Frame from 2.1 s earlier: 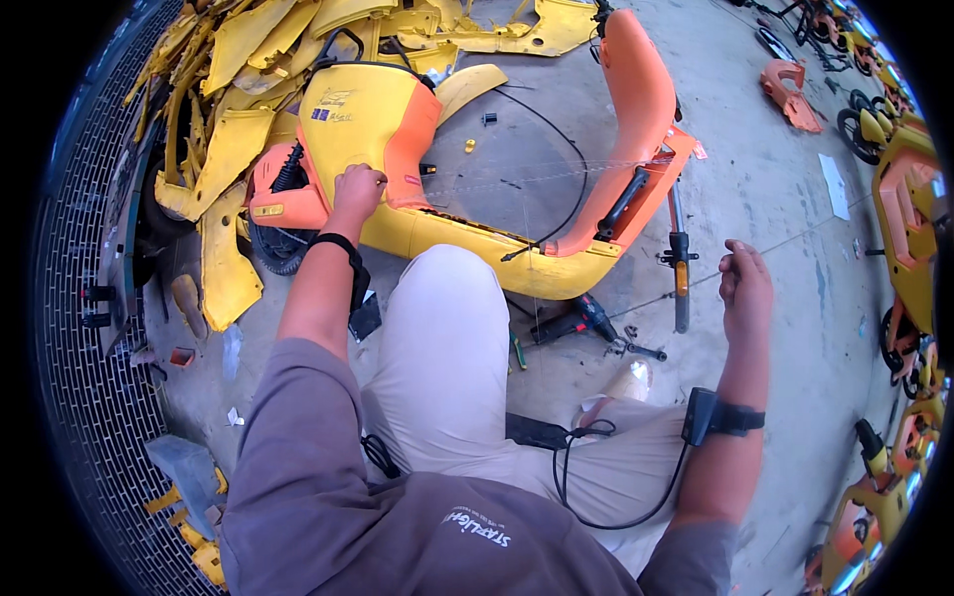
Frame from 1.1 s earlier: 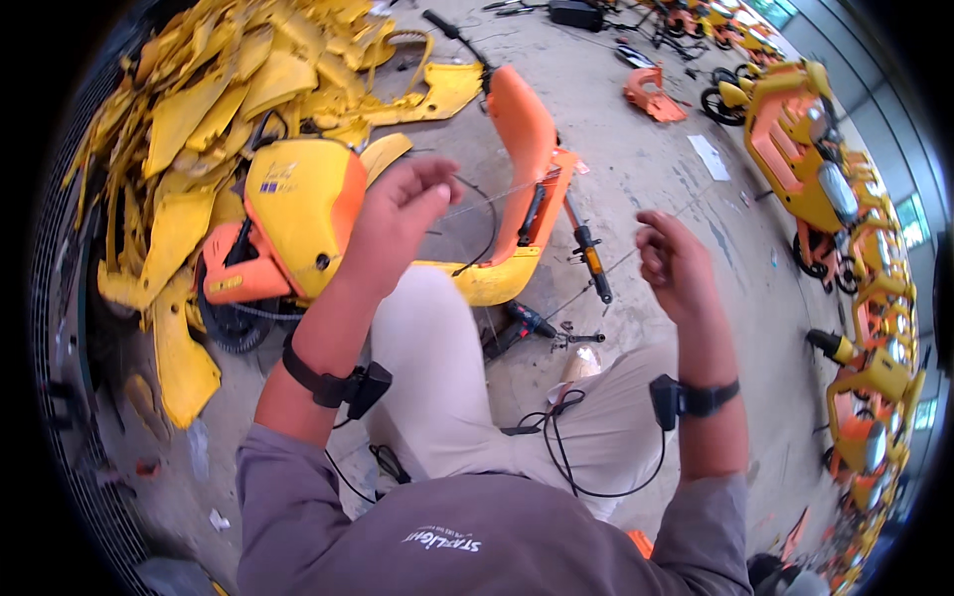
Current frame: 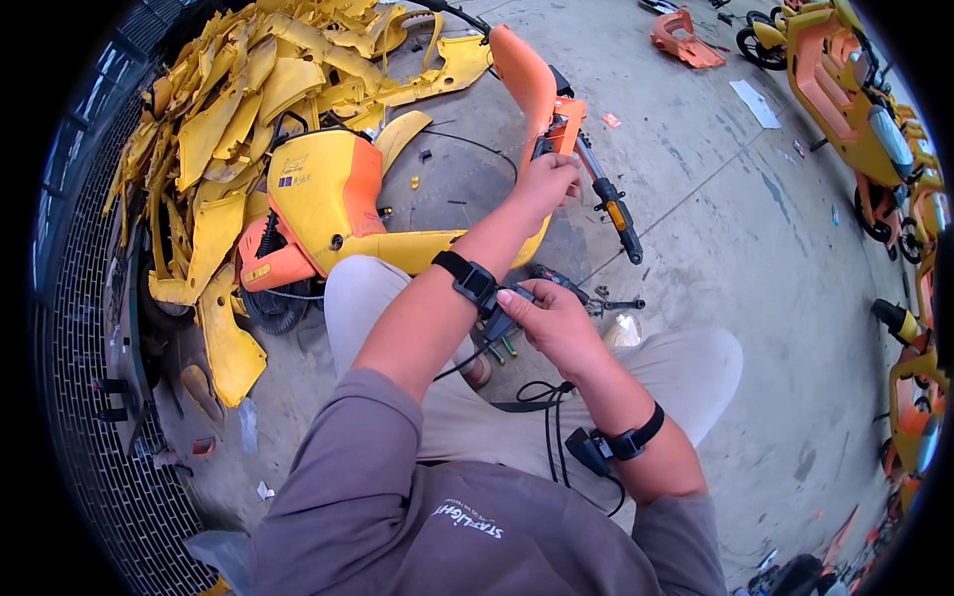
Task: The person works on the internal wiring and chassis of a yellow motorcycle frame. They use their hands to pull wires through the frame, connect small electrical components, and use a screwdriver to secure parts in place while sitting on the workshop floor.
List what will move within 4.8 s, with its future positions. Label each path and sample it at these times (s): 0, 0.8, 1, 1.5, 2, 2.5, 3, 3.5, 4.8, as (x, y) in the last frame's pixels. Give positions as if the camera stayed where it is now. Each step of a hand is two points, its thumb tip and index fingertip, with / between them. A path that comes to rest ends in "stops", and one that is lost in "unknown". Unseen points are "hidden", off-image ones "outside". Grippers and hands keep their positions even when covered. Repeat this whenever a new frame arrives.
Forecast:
thin silver wire: hidden (539, 244) (524, 236) (529, 216) (537, 209) (540, 217) (540, 209) (577, 216) hidden
left hand: (576, 174)/(579, 168) (538, 228)/(556, 237) (479, 189)/(498, 193) (409, 170)/(425, 163) (439, 169)/(447, 159) (467, 182)/(470, 172) (429, 170)/(444, 167) (409, 162)/(422, 161) (384, 178)/(392, 182)
right hand: (507, 291)/(505, 297) (540, 259)/(534, 264) (553, 256)/(547, 256) (647, 253)/(645, 252) (634, 251)/(635, 246) (619, 259)/(620, 253) (658, 251)/(659, 249) (753, 277)/(755, 272) (732, 246)/(712, 236)

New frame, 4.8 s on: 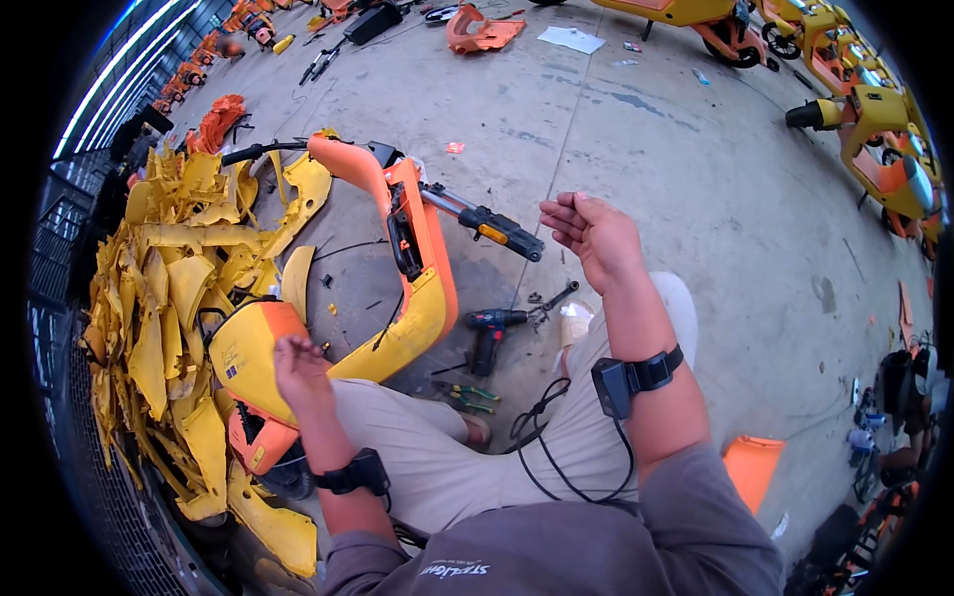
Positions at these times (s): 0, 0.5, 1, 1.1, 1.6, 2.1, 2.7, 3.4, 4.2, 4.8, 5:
thin silver wire: hidden hidden hidden hidden (446, 260) hidden hidden hidden (433, 300) (435, 289) (436, 286)
left hand: (281, 341)/(289, 340) (207, 400)/(214, 397) (284, 300)/(293, 292) (311, 287)/(322, 278) (388, 291)/(396, 287) (308, 310)/(316, 305) (331, 311)/(337, 303) (295, 326)/(302, 318) (404, 314)/(411, 308) (312, 318)/(318, 312) (366, 308)/(372, 302)
right hand: (579, 196)/(557, 201) (628, 183)/(609, 182) (576, 204)/(553, 220) (490, 281)/(467, 308) (536, 216)/(502, 223) (644, 181)/(611, 173) (573, 223)/(591, 205) (615, 188)/(600, 188) (455, 280)/(446, 290) (605, 182)/(590, 198) (484, 286)/(482, 290)

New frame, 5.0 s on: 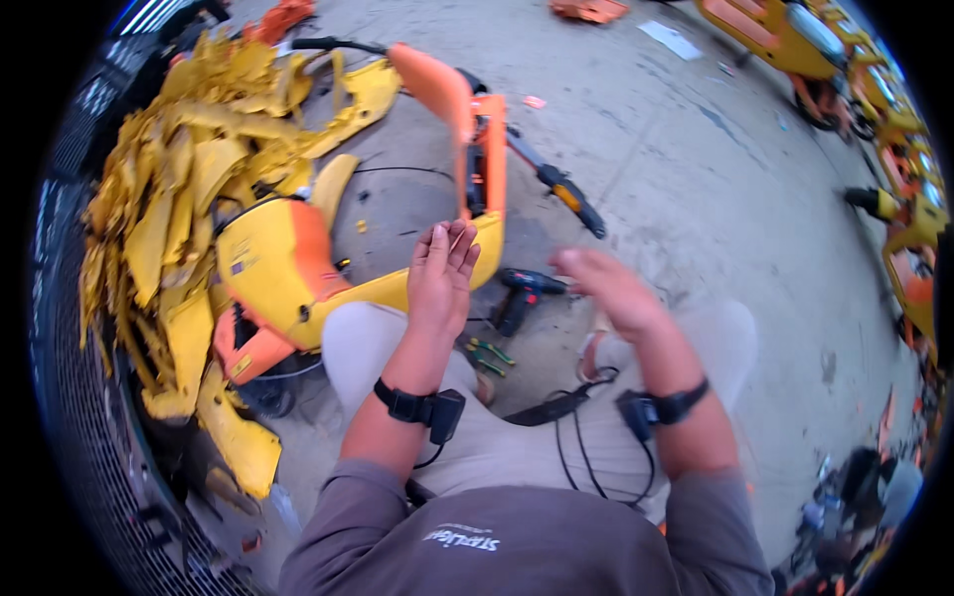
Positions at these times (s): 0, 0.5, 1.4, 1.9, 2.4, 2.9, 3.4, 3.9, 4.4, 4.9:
thin silver wire: (526, 232) (533, 223) (517, 250) (513, 248) (509, 247) hidden hidden hidden hidden (493, 242)
left hand: (435, 233)/(443, 229) (446, 247)/(456, 245) (483, 254)/(491, 252) (326, 244)/(333, 239) (476, 252)/(484, 249) (354, 234)/(363, 229) (459, 244)/(467, 242) (357, 234)/(365, 229) (386, 237)/(395, 235) (453, 243)/(464, 240)
right hand: (578, 248)/(563, 251) (646, 189)/(625, 195) (552, 224)/(528, 237) (738, 192)/(717, 186) (551, 229)/(529, 236) (687, 185)/(664, 180) (571, 213)/(555, 218) (660, 188)/(638, 183) (643, 190)/(625, 195) (530, 235)/(513, 235)

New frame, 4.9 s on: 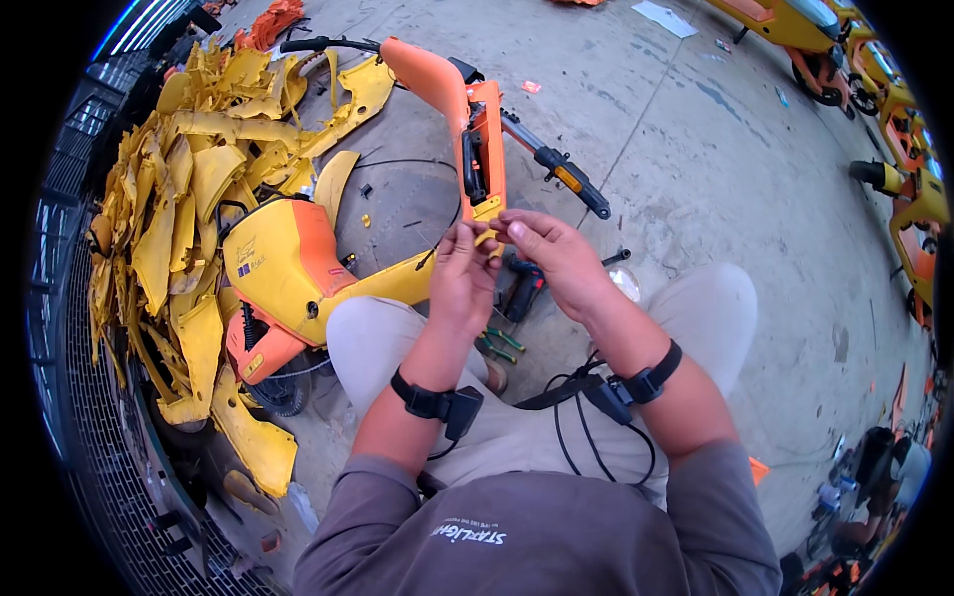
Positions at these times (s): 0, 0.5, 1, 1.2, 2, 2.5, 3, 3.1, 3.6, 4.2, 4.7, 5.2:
thin silver wire: (492, 225) hidden hidden hidden hidden (543, 217) (540, 214) (538, 218) (516, 228) (525, 230) (522, 229) (518, 231)
left hand: (452, 228)/(463, 225) (337, 230)/(346, 225) (385, 221)/(391, 220) (307, 241)/(310, 238) (406, 215)/(413, 198) (508, 231)/(516, 216) (499, 242)/(510, 226) (505, 245)/(512, 231) (512, 238)/(517, 234) (513, 245)/(511, 226) (511, 248)/(508, 228) (505, 240)/(502, 231)
right hand: (529, 215)/(512, 217) (664, 152)/(641, 148) (628, 164)/(601, 172) (709, 154)/(690, 153) (632, 175)/(613, 173) (574, 199)/(556, 193) (573, 195)/(560, 196) (568, 197)/(557, 201) (526, 238)/(521, 225) (542, 233)/(540, 224) (538, 238)/(535, 227) (534, 241)/(531, 229)

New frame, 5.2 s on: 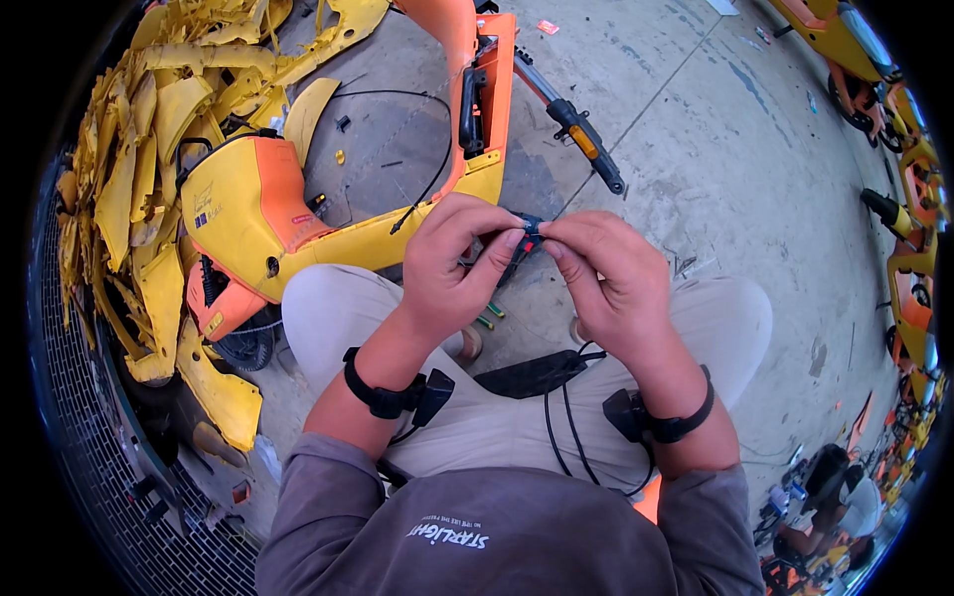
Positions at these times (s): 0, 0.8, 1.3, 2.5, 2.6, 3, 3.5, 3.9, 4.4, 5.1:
thin silver wire: (534, 229) (537, 238) (539, 242) (540, 217) (544, 200) (532, 157) (499, 178) (476, 174) (469, 172) (487, 159)
left hand: (513, 235)/(512, 225) (524, 249)/(521, 231) (526, 252)/(524, 235) (502, 223)/(500, 216) (484, 207)/(481, 202) (385, 156)/(394, 160) (377, 160)/(387, 165) (356, 161)/(363, 163) (350, 156)/(357, 159) (357, 157)/(365, 159)
right hand: (555, 247)/(554, 232) (554, 258)/(555, 241) (559, 251)/(555, 237) (578, 232)/(580, 208) (606, 211)/(609, 188) (670, 166)/(667, 166) (616, 181)/(604, 184) (582, 186)/(574, 176) (575, 194)/(562, 174) (607, 174)/(597, 160)

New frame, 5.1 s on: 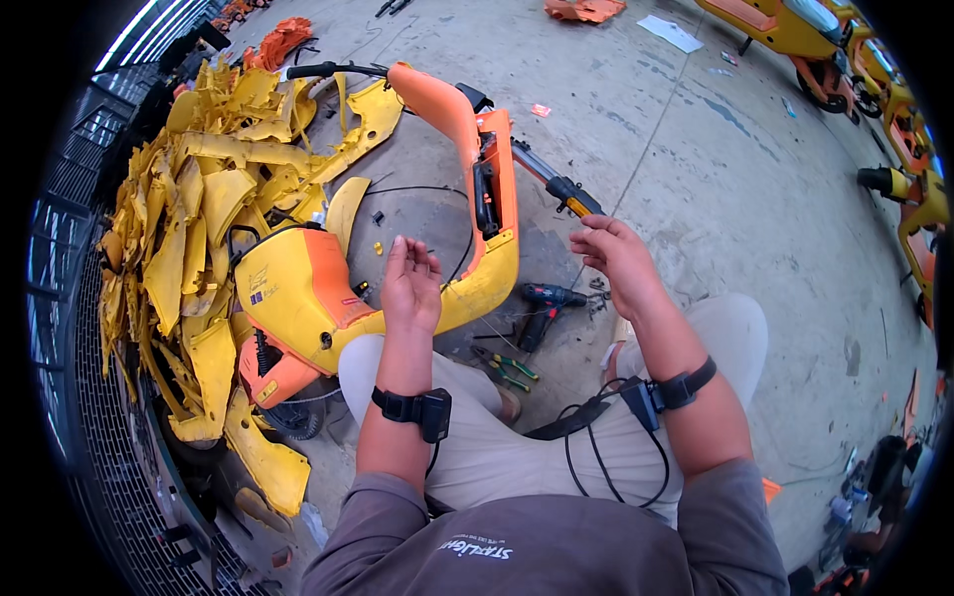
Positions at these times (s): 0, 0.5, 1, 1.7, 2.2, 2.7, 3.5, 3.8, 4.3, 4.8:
thin silver wire: (496, 235) (511, 236) (523, 279) (498, 240) (479, 240) (452, 269) (487, 257) (507, 263) (545, 265) (549, 275)
left hand: (398, 242)/(404, 244) (440, 245)/(438, 239) (516, 278)/(513, 273) (417, 244)/(417, 238) (366, 240)/(375, 238) (369, 241)/(376, 240) (460, 238)/(470, 237) (478, 244)/(487, 244) (534, 270)/(540, 268) (543, 282)/(552, 281)
right hand: (588, 230)/(583, 221) (580, 239)/(588, 217) (538, 295)/(537, 256) (576, 245)/(574, 235) (579, 239)/(572, 231) (534, 283)/(536, 273) (499, 269)/(497, 255) (528, 281)/(528, 266) (555, 256)/(547, 255) (557, 265)/(552, 267)

